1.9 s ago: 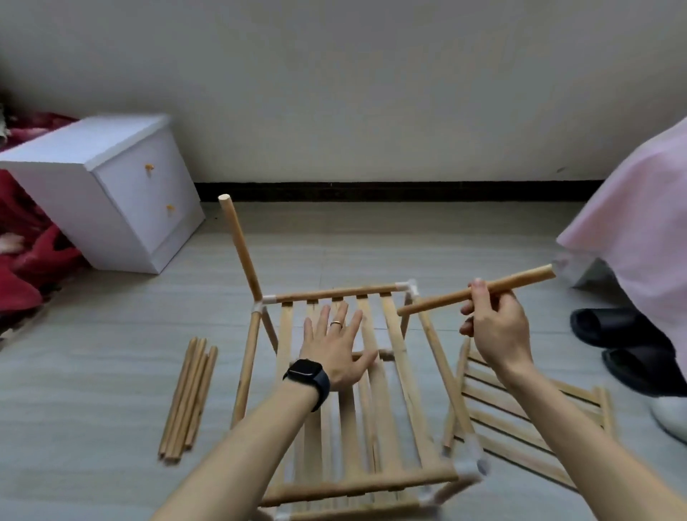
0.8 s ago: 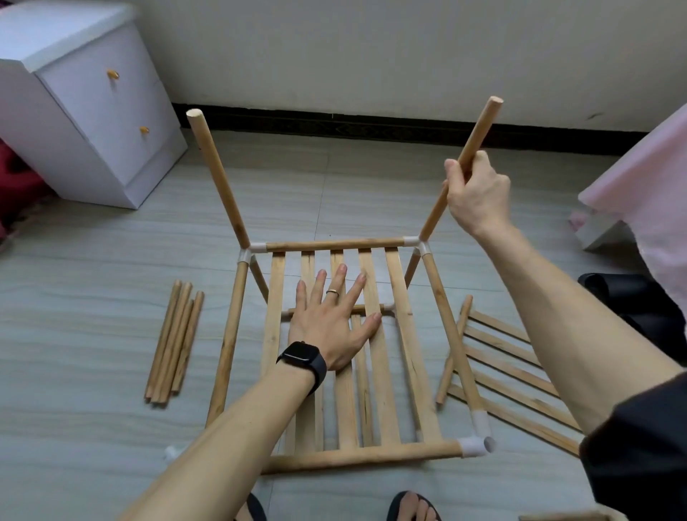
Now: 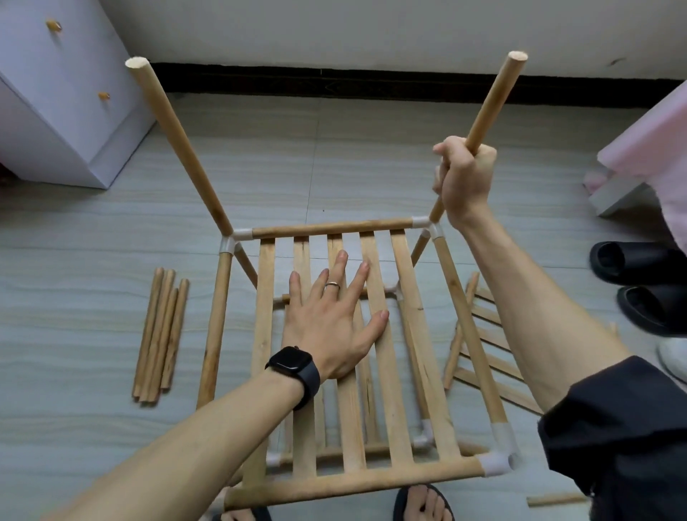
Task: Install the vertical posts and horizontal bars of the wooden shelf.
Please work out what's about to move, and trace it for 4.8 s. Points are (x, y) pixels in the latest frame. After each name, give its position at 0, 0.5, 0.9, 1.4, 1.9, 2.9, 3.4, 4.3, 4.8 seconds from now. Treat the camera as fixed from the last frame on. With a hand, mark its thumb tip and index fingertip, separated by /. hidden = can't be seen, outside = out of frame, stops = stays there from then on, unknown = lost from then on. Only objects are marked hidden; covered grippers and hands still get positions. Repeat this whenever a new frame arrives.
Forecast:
wooden dowel post: (478, 134) (468, 138) (466, 138) (464, 137) (457, 140) (465, 138) (458, 136) (466, 111) (466, 111)
left hand: (381, 308)/(363, 257) (381, 308)/(361, 256) (382, 305)/(361, 254) (380, 306)/(362, 257) (381, 305)/(360, 255) (381, 307)/(361, 257) (381, 305)/(360, 255) (373, 266)/(362, 229) (150, 316)/(131, 282)
right hand: (437, 149)/(448, 166) (438, 138)/(442, 167) (439, 137)/(442, 168) (429, 162)/(437, 181) (437, 147)/(432, 183) (424, 180)/(434, 193) (423, 166)/(430, 190) (385, 272)/(385, 236) (222, 285)/(235, 242)

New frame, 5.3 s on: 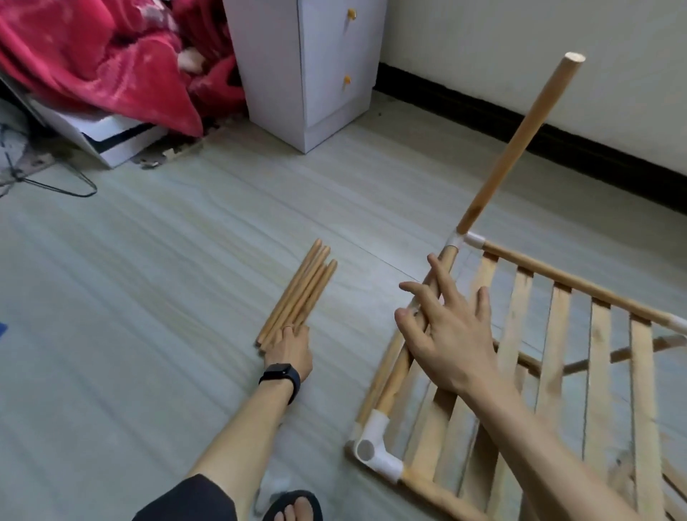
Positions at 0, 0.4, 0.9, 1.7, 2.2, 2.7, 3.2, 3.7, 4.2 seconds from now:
wooden dowel post: (315, 297) (329, 312) (375, 262) outside outside outside outside outside outside
left hand: (302, 346)/(304, 327) (304, 347)/(316, 349) (361, 188)/(346, 172) outside/(668, 498) outside/(664, 458) outside/(665, 460) outside/(654, 455) outside/(656, 452) outside
right hand: (402, 307)/(400, 285) (408, 307)/(401, 293) (403, 319)/(455, 235) outside outside outside outside outside outside

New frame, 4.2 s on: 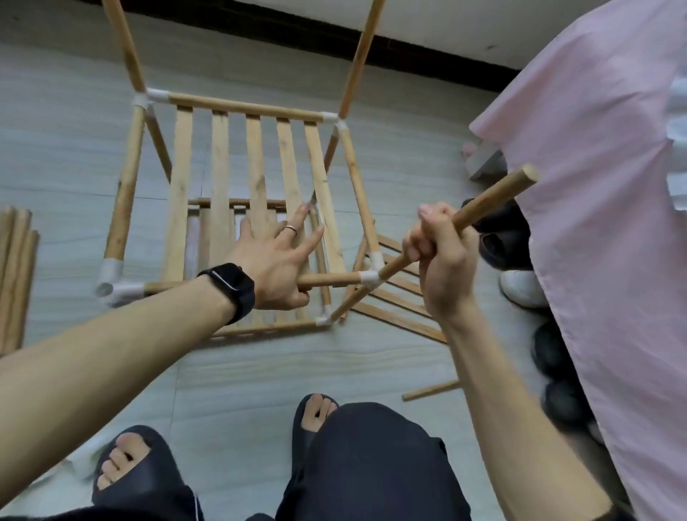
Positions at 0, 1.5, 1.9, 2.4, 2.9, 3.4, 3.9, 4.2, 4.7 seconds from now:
wooden dowel post: (453, 223) (423, 227) (412, 206) stops
wooden dowel post: (21, 292) (21, 292) (21, 292) (21, 292) (33, 277) outside (98, 128) (200, 132) (241, 146)
left hand: (308, 292)/(322, 220) (299, 297)/(312, 220) (254, 261)/(251, 210) (0, 304)/outside (34, 332)/(27, 322) outside (40, 212)/(63, 191) (115, 203)/(119, 184) (129, 232)/(122, 190)
right hand: (413, 208)/(430, 238) (375, 228)/(375, 253) (282, 278)/(284, 266) (50, 207)/(69, 175) (82, 221)/(82, 206) (82, 231)/(85, 209) (78, 139)/(103, 96) (170, 106)/(167, 126) (193, 205)/(177, 189)

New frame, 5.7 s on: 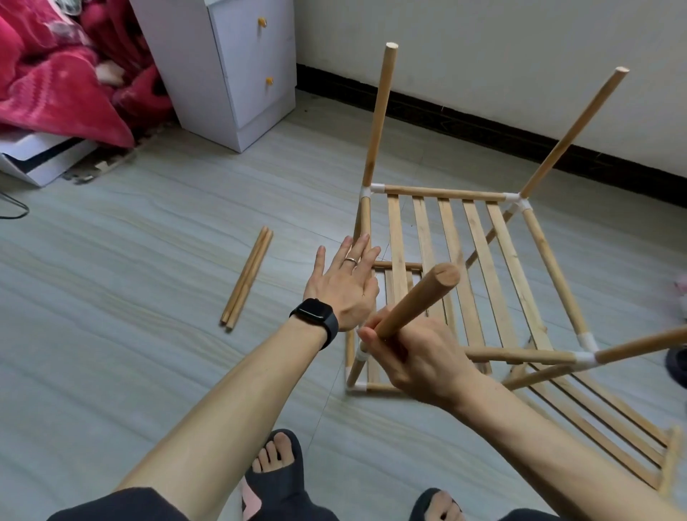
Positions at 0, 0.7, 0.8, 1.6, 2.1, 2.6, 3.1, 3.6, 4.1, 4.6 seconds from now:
wooden dowel post: (406, 312) (371, 257) (357, 232) (346, 217) (352, 236) (347, 240) (353, 241) (325, 271) stops
white plastic corner connector: (242, 381) (242, 381) (242, 381) hidden hidden hidden hidden hidden (240, 372) (300, 176)
left hand: (374, 278)/(373, 241) (358, 204)/(387, 239) (343, 172)/(387, 237) (340, 171)/(351, 238) (354, 220)/(359, 263) (348, 239)/(360, 277) (357, 236)/(360, 279) (252, 373)/(253, 356) (237, 365)/(247, 357) (279, 167)/(296, 152)
right hand: (364, 327)/(374, 339) (356, 328)/(362, 283) (343, 307)/(354, 265) (340, 301)/(356, 307) (353, 309)/(368, 316) (355, 312)/(365, 315) (353, 311)/(362, 312) (327, 327)/(338, 329) (328, 330)/(331, 316) (351, 230)/(352, 210)

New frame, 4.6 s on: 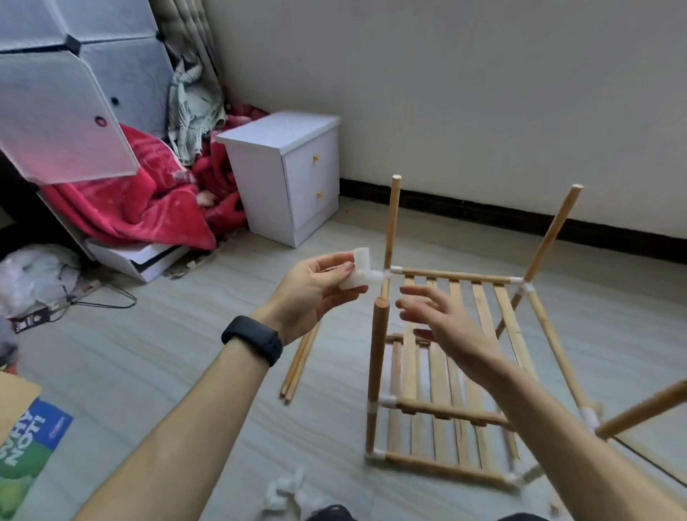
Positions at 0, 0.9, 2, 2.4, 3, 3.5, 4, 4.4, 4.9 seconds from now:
wooden dowel post: (647, 409) (647, 409) (647, 409) (647, 409) (647, 409) (647, 409) (647, 409) (647, 409) (567, 419)
white plastic corner connector: (362, 271) (403, 279) (375, 313) (359, 315) (346, 295) (317, 268) (390, 169) stops
white plastic corner connector: (290, 483) (290, 483) (290, 483) (290, 483) (290, 483) (306, 436) (326, 375) (426, 340) (514, 314)
left hand: (349, 266)/(358, 256) (380, 241)/(377, 235) (377, 282)/(381, 261) (375, 282)/(380, 255) (288, 456)/(287, 436) (285, 471)/(296, 465) (309, 367)/(327, 368) (424, 345)/(416, 336) (511, 310)/(509, 266)
right hand: (396, 305)/(396, 291) (409, 265)/(403, 247) (398, 303)/(404, 295) (394, 303)/(404, 299) (373, 296)/(366, 289) (357, 270)/(345, 277) (351, 278)/(340, 257) (608, 325)/(649, 273) (595, 407)/(599, 379)

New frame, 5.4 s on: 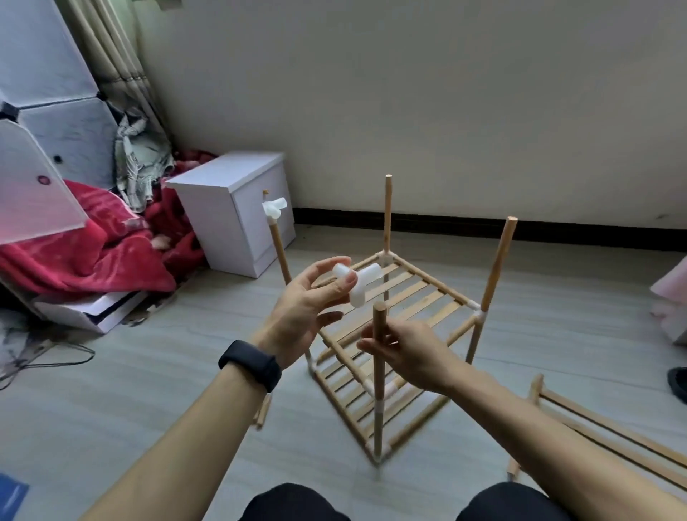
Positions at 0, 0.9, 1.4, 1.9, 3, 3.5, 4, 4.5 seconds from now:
wooden dowel post: (379, 352) (323, 351) (312, 337) (311, 320) (316, 314) (312, 303) (314, 296) (314, 296)
slatted wooden shelf frame: (389, 320) (388, 320) (391, 319) (389, 313) (396, 309) (397, 300) (391, 299) (391, 299)
white plastic corner connector: (359, 279) (312, 289) (312, 283) (313, 272) (319, 263) (313, 251) (309, 239) (309, 239)
left hand: (353, 275)/(352, 262) (302, 284)/(310, 268) (299, 268)/(317, 267) (303, 264)/(314, 269) (304, 255)/(322, 282) (302, 244)/(312, 266) (270, 426)/(265, 422) (267, 476)/(266, 472)
right hand: (360, 342)/(358, 340) (312, 362)/(313, 360) (365, 376)/(384, 377) (360, 369)/(384, 371) (361, 360)/(387, 365) (355, 350)/(386, 360) (333, 371)/(339, 336) (341, 375)/(336, 329)

